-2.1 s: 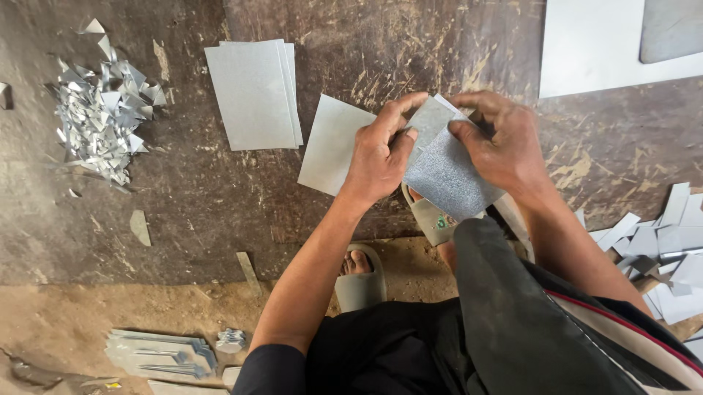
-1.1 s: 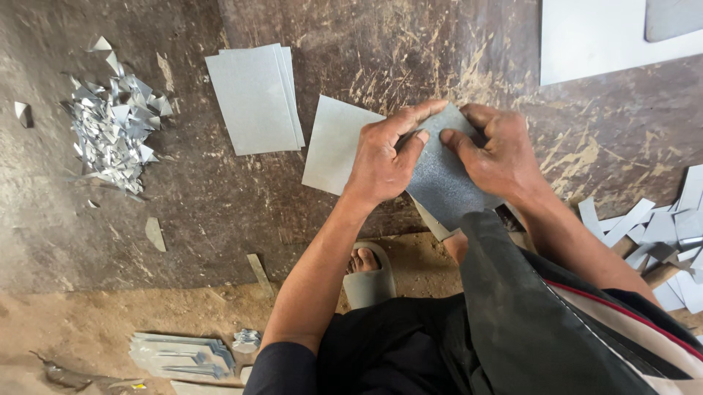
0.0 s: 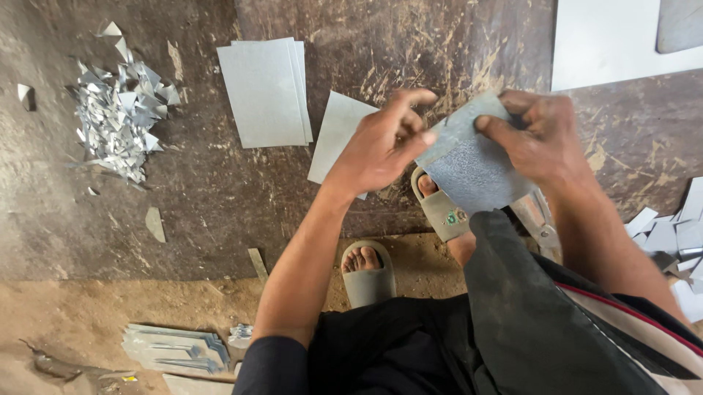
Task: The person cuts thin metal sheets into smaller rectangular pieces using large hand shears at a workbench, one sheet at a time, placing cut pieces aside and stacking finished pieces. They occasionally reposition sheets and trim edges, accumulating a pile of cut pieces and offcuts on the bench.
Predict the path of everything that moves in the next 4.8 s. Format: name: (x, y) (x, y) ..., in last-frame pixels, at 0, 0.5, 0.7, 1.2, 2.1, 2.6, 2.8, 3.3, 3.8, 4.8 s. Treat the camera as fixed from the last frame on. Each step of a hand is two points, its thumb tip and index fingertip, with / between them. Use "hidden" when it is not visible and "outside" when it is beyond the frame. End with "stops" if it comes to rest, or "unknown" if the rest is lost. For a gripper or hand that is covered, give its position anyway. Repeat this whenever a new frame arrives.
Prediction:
galvanized metal sheet: (475, 162) (475, 170) (456, 116) (418, 67) (357, 37) (362, 17) (365, 14) outside outside outside
notched dull metal template: (459, 126) (427, 154) (400, 130) (374, 111) (323, 68) (324, 57) (328, 54) (344, 9) (348, 4) (348, 4)
large rusty shears: (544, 228) (544, 228) (544, 228) (544, 228) (455, 136) (476, 129) (473, 132) (422, 88) stops
left hand: (433, 135)/(429, 98) (424, 155)/(417, 148) (397, 133)/(387, 135) (374, 106)/(374, 107) (327, 68)/(326, 77) (328, 54)/(328, 61) (333, 52)/(332, 57) (348, 2)/(344, 11) (352, 3)/(350, 7) (352, 3)/(349, 7)
right hand: (485, 121)/(484, 119) (445, 139)/(443, 127) (541, 116)/(561, 93) (552, 238)/(561, 230) (567, 236)/(554, 248) (589, 258)/(579, 255) (576, 252)/(569, 238) (514, 217)/(517, 202) (507, 207)/(510, 192) (495, 203)/(509, 207)

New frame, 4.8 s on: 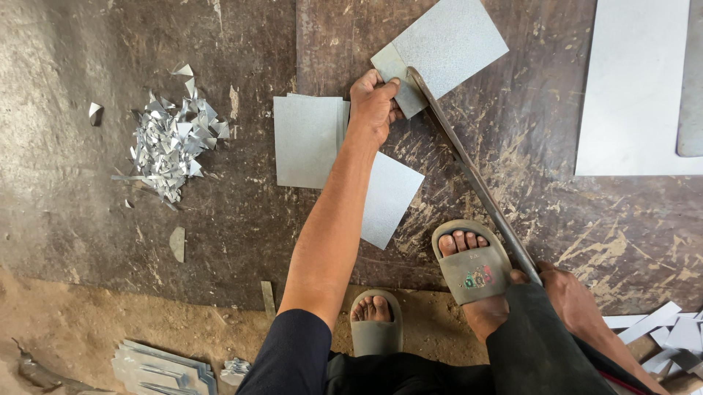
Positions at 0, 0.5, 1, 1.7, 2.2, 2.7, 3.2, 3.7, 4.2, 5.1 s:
galvanized metal sheet: (443, 53) (457, 68) (461, 68) (478, 65) (468, 79) (458, 94) (447, 109) (456, 114) (463, 119) (377, 118)
notched dull metal template: (399, 80) (411, 99) (414, 100) (323, 171) (258, 248) (267, 229) stops
large rusty shears: (461, 157) (459, 149) (461, 150) (457, 164) (457, 164) (457, 164) (457, 164) (457, 164) (457, 164) (702, 128)
shiny metal strip: hidden hidden hidden hidden (246, 244) (229, 202) (395, 113) (419, 120) (426, 125) (351, 146)
left hand: (399, 77)/(397, 80) (411, 97)/(406, 101) (412, 99)/(412, 100) (322, 170)/(323, 155) (258, 245)/(256, 246) (229, 197)/(232, 192) (396, 108)/(398, 92) (413, 119)/(409, 106) (415, 126)/(414, 118) (345, 147)/(342, 144)
right hand: (513, 273)/(526, 278) (511, 271)/(519, 273) (505, 268)/(513, 260) (526, 212)/(578, 229) unknown

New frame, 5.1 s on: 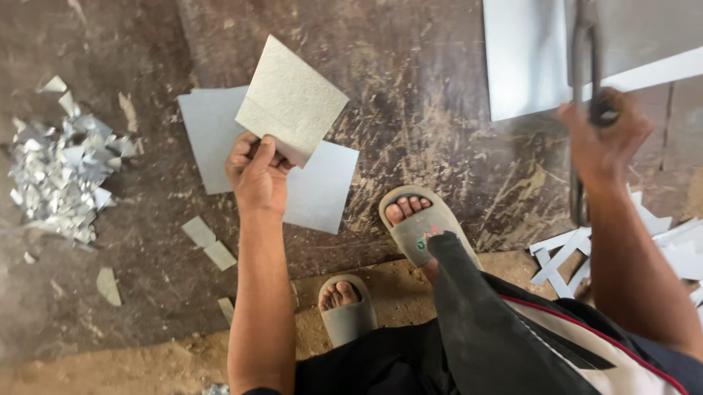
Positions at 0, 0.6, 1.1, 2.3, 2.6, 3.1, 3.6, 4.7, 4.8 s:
galvanized metal sheet: (292, 99) (294, 90) (323, 97) (293, 56) (303, 32) (316, 22) (313, 17) outside outside
large rusty shears: (585, 55) (669, 169) hidden hidden hidden hidden hidden hidden hidden
smaller dark shears: hidden (614, 370) (611, 381) (395, 109) (387, 105) (360, 95) (355, 96) (352, 59) (346, 58)
shiny metal strip: (272, 134) (285, 128) (314, 137) (270, 88) (281, 64) (289, 48) (286, 47) (286, 24) (282, 26)
left hand: (266, 137)/(262, 134) (282, 137)/(280, 129) (315, 146)/(308, 133) (270, 86)/(268, 88) (277, 55)/(279, 58) (286, 36)/(285, 42) (283, 38)/(282, 39) (271, 22)/(268, 10) (272, 27)/(267, 13)
right hand: (571, 113)/(587, 106) (677, 291)/outside (568, 387)/outside (445, 175)/(470, 193) (437, 168)/(439, 181) (408, 156)/(419, 173) (405, 160)/(425, 183) (391, 140)/(389, 145) (388, 140)/(392, 152)

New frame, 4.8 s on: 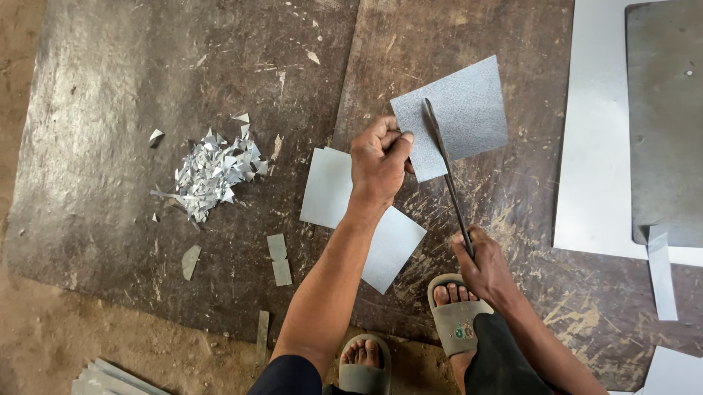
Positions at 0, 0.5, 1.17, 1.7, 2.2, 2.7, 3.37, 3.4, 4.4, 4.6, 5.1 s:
galvanized metal sheet: (451, 115) (453, 123) (460, 156) (460, 156) (463, 154) (465, 155) (466, 213) (466, 213) (451, 191) (441, 187) (412, 154)
smaller dark shears: (446, 167) (443, 151) (440, 210) (440, 210) (440, 210) (440, 210) (440, 210) (440, 210) (480, 238) (478, 239) (450, 207)
shiny metal strip: (417, 136) (423, 143) (291, 246) (252, 263) (306, 241) (379, 195) (448, 214) (449, 213) (435, 198) (425, 198) (397, 165)
shiny metal strip: hidden hidden (297, 258) (277, 274) stops
left hand: (411, 135)/(412, 127) (416, 145)/(416, 136) (286, 242)/(285, 239) (252, 256)/(248, 259) (304, 238)/(302, 236) (378, 197)/(376, 191) (442, 214)/(440, 206) (442, 214)/(440, 204) (430, 205)/(430, 201) (420, 203)/(419, 196) (394, 168)/(392, 167)
right hand: (459, 234)/(459, 246) (456, 224)/(463, 238) (452, 188)/(482, 177) (456, 180)/(492, 175) (448, 171)/(473, 165) (453, 166)/(475, 167) (469, 221)/(466, 222) (469, 221)/(466, 222) (508, 280)/(507, 279) (501, 280)/(507, 278) (475, 262)/(495, 288)

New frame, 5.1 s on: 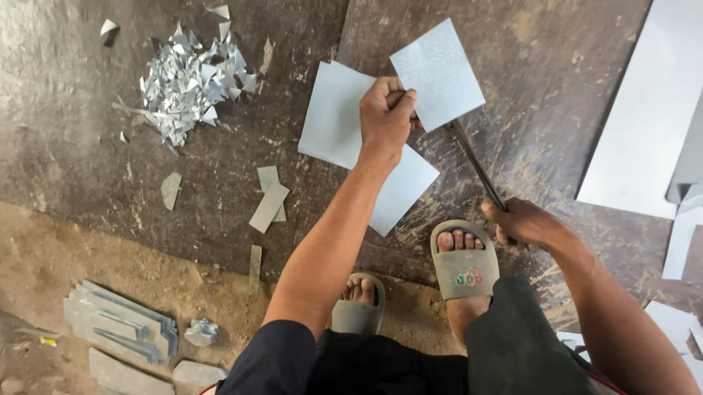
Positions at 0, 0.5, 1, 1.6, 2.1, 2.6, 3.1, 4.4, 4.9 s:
galvanized metal sheet: (438, 75) (454, 48) (477, 48) (491, 42) (495, 64) (496, 86) (529, 110) hidden hidden
notched dull metal template: (271, 192) (271, 192) (271, 192) (271, 192) (271, 192) (271, 192) (271, 192) (269, 193) (235, 170)
smaller dark shears: (465, 143) (493, 144) (492, 139) (499, 139) (497, 133) (497, 130) (486, 165) (472, 172) (472, 172)
shiny metal strip: (417, 88) (429, 61) (452, 60) (465, 57) (470, 75) (474, 95) (407, 107) (248, 159) (228, 159)
shiny metal strip: hidden hidden hidden hidden hidden hidden (411, 111) (280, 204) (280, 204)
left hand: (413, 91)/(411, 90) (425, 67)/(422, 68) (446, 68)/(442, 65) (457, 65)/(449, 63) (462, 82)/(456, 79) (467, 106)/(462, 102) (401, 113)/(403, 104) (275, 172)/(244, 174) (211, 164)/(207, 159)
right hand: (485, 206)/(502, 234) (511, 234)/(503, 227) (506, 235)/(500, 219) (508, 230)/(512, 250) (506, 222)/(503, 238) (504, 211)/(499, 228) (506, 228)/(530, 243) unknown

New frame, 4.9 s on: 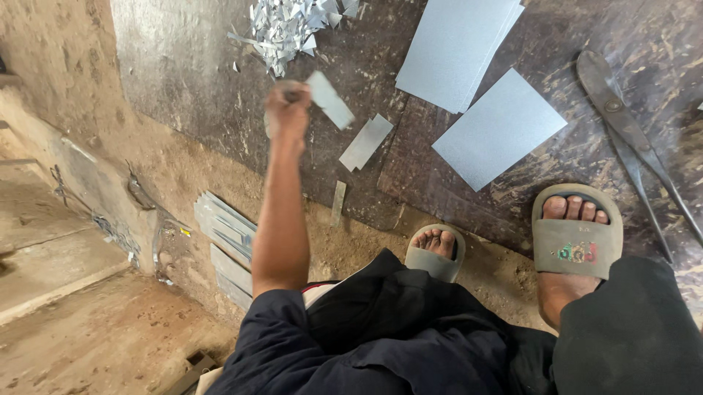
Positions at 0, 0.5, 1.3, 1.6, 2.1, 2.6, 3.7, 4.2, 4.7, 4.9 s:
galvanized metal sheet: hidden outside (654, 123) (651, 131) (607, 90) (569, 44) (665, 3) (682, 2) outside outside
notched dull metal template: (331, 101) (308, 148) stops
smaller dark shears: (619, 115) (619, 115) (619, 115) (619, 115) (631, 150) (638, 147) (663, 131) (664, 128) (672, 128) (668, 123)
shiny metal strip: (325, 89) (306, 88) (619, 126) (619, 134) (582, 96) (556, 53) (637, 19) (642, 20) (658, 45) (659, 43)
left hand: (309, 94)/(306, 88) (311, 95)/(305, 94) (601, 127)/(609, 107) (601, 130)/(606, 108) (572, 100)/(573, 93) (543, 57)/(541, 55) (621, 29)/(615, 26) (625, 30)/(619, 25) (637, 47)/(632, 44) (639, 49)/(632, 44)

